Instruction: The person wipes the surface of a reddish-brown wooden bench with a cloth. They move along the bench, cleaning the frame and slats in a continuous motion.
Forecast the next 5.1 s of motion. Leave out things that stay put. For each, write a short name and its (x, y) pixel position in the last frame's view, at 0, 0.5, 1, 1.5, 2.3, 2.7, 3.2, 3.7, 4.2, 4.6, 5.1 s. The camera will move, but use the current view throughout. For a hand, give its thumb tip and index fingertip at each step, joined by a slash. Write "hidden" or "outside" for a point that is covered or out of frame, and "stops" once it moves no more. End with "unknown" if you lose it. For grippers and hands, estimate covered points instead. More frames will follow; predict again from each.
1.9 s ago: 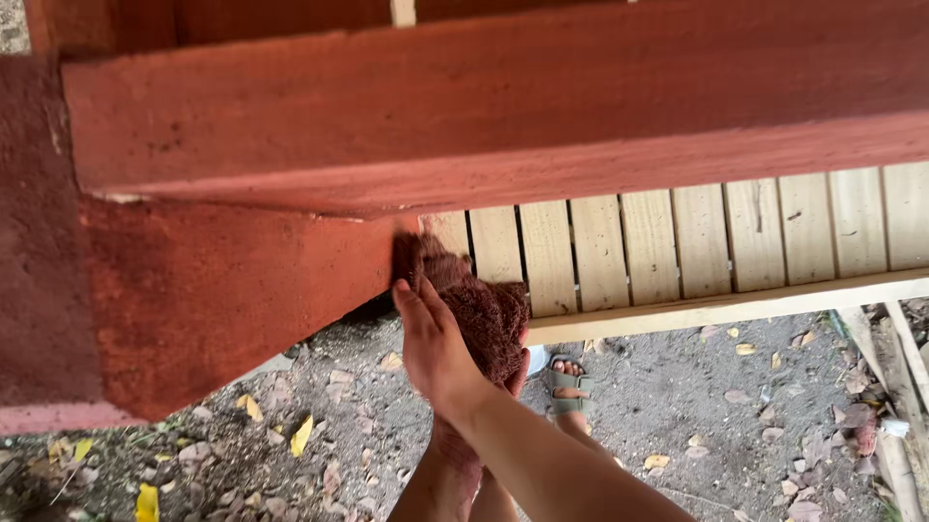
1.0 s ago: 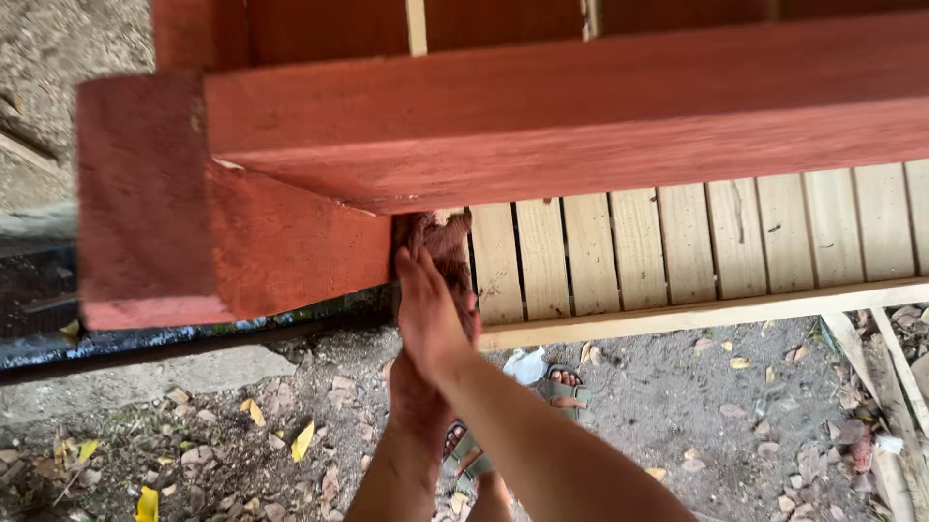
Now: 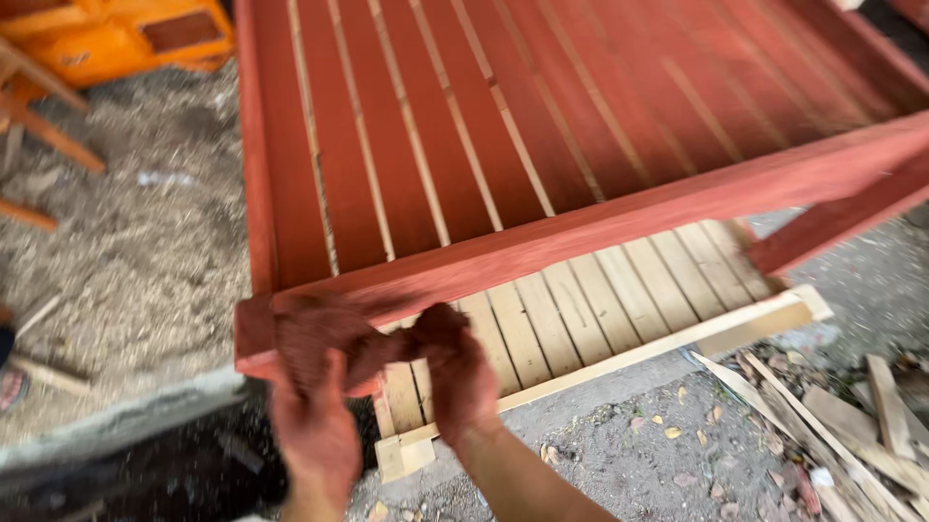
reddish-brown stained cloth: (356, 336) (467, 289) (808, 188) (870, 201) (421, 306) (449, 297) (755, 213) (875, 185) (716, 203) (553, 222) (350, 325)
left hand: (283, 351)/(295, 328) (448, 279)/(432, 238) (810, 178)/(825, 129) (871, 161)/(908, 109) (367, 302)/(384, 252) (441, 288)/(425, 243) (756, 211)/(789, 150) (897, 156)/outside (693, 222)/(709, 173) (587, 245)/(572, 206) (311, 343)/(298, 321)
right hand: (467, 329)/(429, 306) (540, 300)/(517, 274) (862, 232)/(837, 208) outside/(919, 212) (480, 283)/(460, 286) (515, 284)/(494, 281) (788, 224)/(768, 214) (928, 206)/(902, 193) (780, 168)/(759, 178) (580, 184)/(522, 197) (464, 304)/(438, 300)

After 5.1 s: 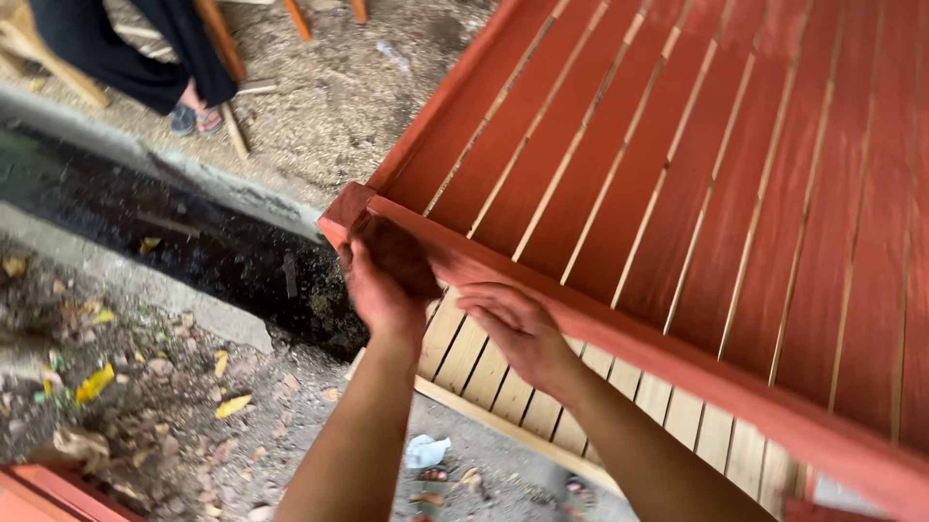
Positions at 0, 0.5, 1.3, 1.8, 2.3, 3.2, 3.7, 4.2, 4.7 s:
reddish-brown stained cloth: (395, 258) (541, 320) (513, 310) (385, 248) (400, 260) (402, 259) (408, 276) (452, 294) (462, 305)
left hand: (360, 248)/(366, 227) (582, 327)/(540, 303) (563, 298)/(513, 283) (407, 227)/(376, 212) (418, 246)/(389, 230) (419, 254)/(389, 238) (397, 258)/(377, 252) (447, 282)/(422, 270) (493, 302)/(465, 288)
right hand: (475, 312)/(463, 294) (569, 258)/(544, 253) (559, 247)/(524, 240) (573, 247)/(524, 244) (562, 261)/(523, 244) (539, 269)/(514, 250) (537, 274)/(515, 255) (533, 278)/(510, 257) (537, 270)/(515, 250)

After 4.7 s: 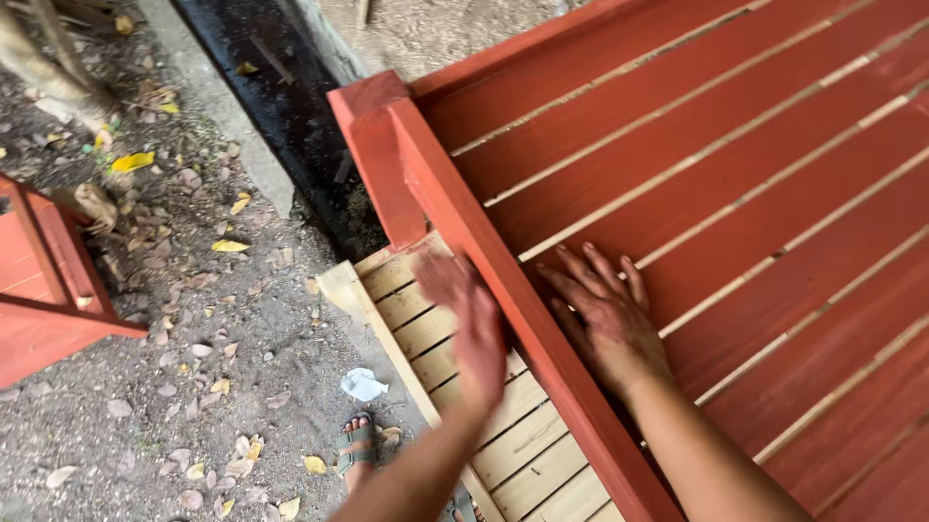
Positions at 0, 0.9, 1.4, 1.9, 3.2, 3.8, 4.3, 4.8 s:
reddish-brown stained cloth: (453, 287) (443, 232) (407, 160) (412, 184) (454, 279) (456, 227) (489, 282) outside
left hand: (486, 304)/(468, 271) (450, 227)/(436, 204) (416, 163)/(409, 152) (421, 188)/(416, 179) (518, 300)/(502, 258) (484, 249)/(485, 222) (550, 339)/(563, 310) outside
right hand: (554, 298)/(545, 261) (576, 300)/(560, 258) (573, 296)/(559, 259) (584, 300)/(559, 259) (577, 296)/(558, 255) (684, 350)/(703, 305) (750, 492)/(761, 462) outside

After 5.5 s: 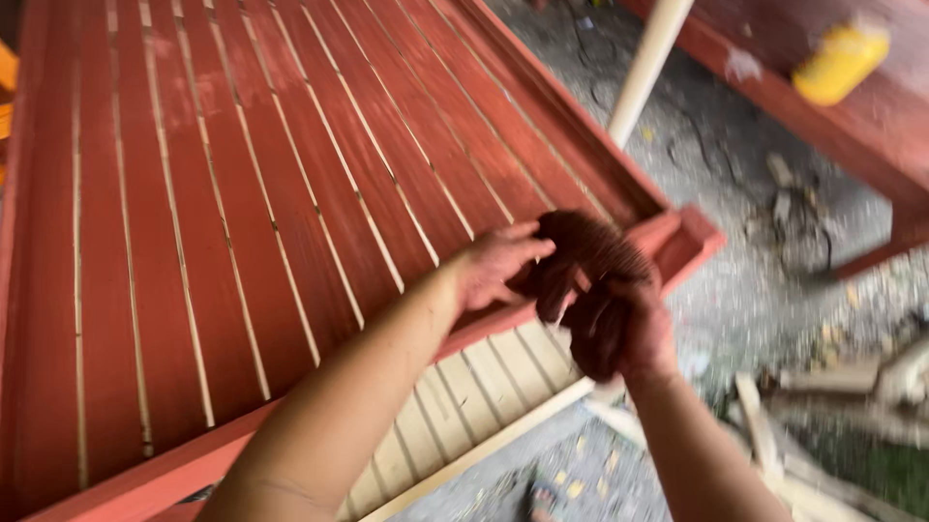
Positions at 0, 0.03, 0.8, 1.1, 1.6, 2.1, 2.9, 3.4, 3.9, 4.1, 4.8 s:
reddish-brown stained cloth: (592, 276) (590, 281) (414, 369) (368, 390) (479, 328) (360, 394) (540, 314) (541, 319) (604, 283) (546, 319) (611, 293)
left hand: (546, 247)/(542, 232) (536, 250)/(535, 237) (356, 309)/(370, 297) (344, 326)/(358, 315) (288, 334)/(306, 326) (294, 347)/(315, 337) (500, 313)/(500, 286) (536, 286)/(522, 276) (526, 277)/(512, 278) (525, 276)/(512, 278) (528, 265)/(525, 272)
right hand: (617, 276)/(589, 251) (626, 280)/(600, 254) (382, 396)/(400, 340) (327, 409)/(376, 354) (471, 312)/(515, 279) (331, 416)/(362, 387) (498, 317)/(524, 298) (527, 339)/(523, 316) (568, 302)/(587, 283) (519, 334)/(542, 308) (603, 288)/(612, 282)

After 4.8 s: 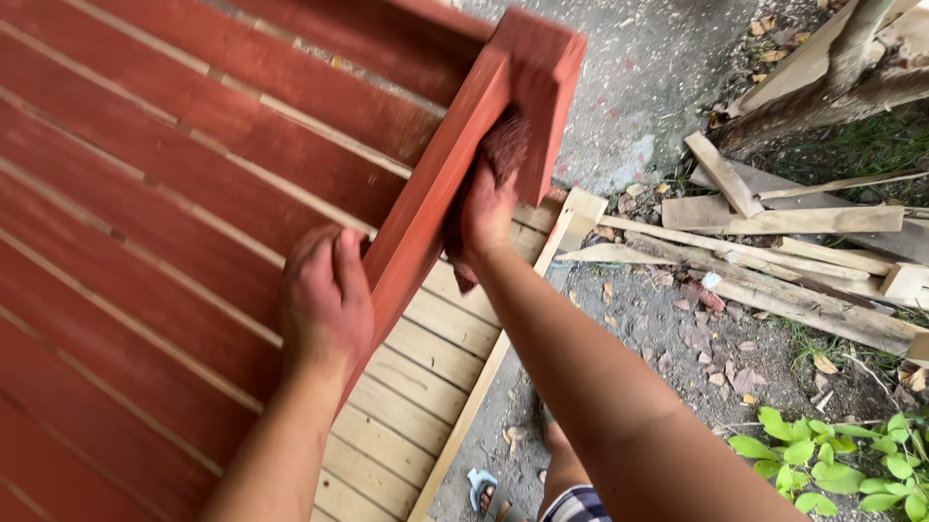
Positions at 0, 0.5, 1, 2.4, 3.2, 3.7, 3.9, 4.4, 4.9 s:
reddish-brown stained cloth: (501, 160) (369, 378) (337, 418) (279, 497) (428, 228) (458, 222) (420, 285) (483, 187) (462, 233)
left hand: (347, 233)/(360, 234) (159, 464)/(207, 432) outside outside (331, 391)/(319, 338) (375, 311)/(371, 259) (382, 306)/(379, 256) (402, 324)/(405, 282) (421, 316)/(426, 275)
right hand: (486, 161)/(496, 143) (328, 393)/(333, 349) (334, 405)/(351, 359) outside/(245, 505) (400, 247)/(416, 206) (456, 233)/(435, 205) (397, 307)/(420, 261) (470, 203)/(468, 184) (457, 212)/(448, 200)

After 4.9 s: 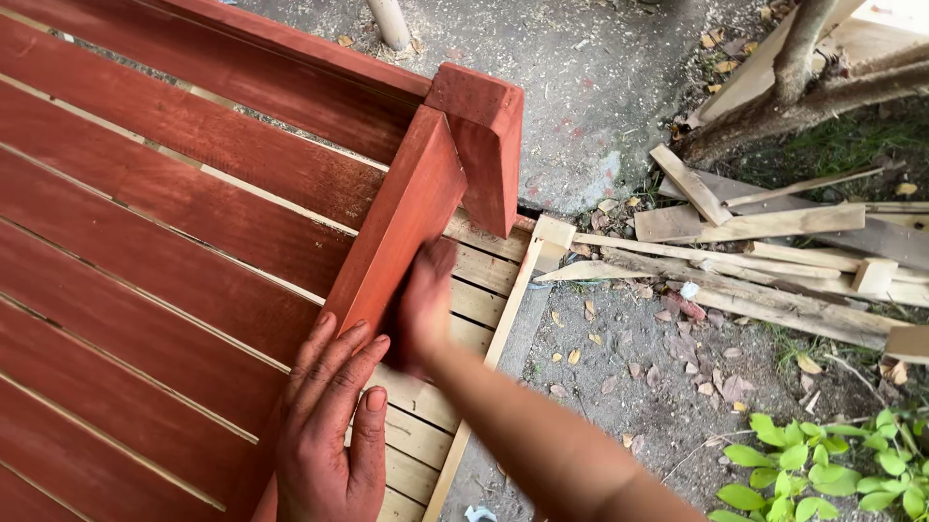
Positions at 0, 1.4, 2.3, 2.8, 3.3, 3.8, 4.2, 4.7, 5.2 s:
reddish-brown stained cloth: (430, 273) (376, 398) (437, 73) (468, 105) (365, 60) (489, 92) (499, 191) (497, 187) (512, 175)
left hand: (377, 385)/(381, 339) (329, 468)/(340, 419) (511, 94)/(477, 57) (514, 85)/(469, 78) (386, 8)/outside (538, 126)/(512, 91) (523, 206)/(485, 188) (511, 187)/(473, 189) (515, 182)/(503, 176)
right hand: (423, 252)/(413, 240) (371, 402)/(353, 393) (602, 158)/(601, 129) (623, 135)/(616, 115) (641, 145)/(628, 130) (614, 164)/(602, 155) (627, 167)/(613, 156) (619, 157)/(602, 155) (613, 153)/(592, 158)

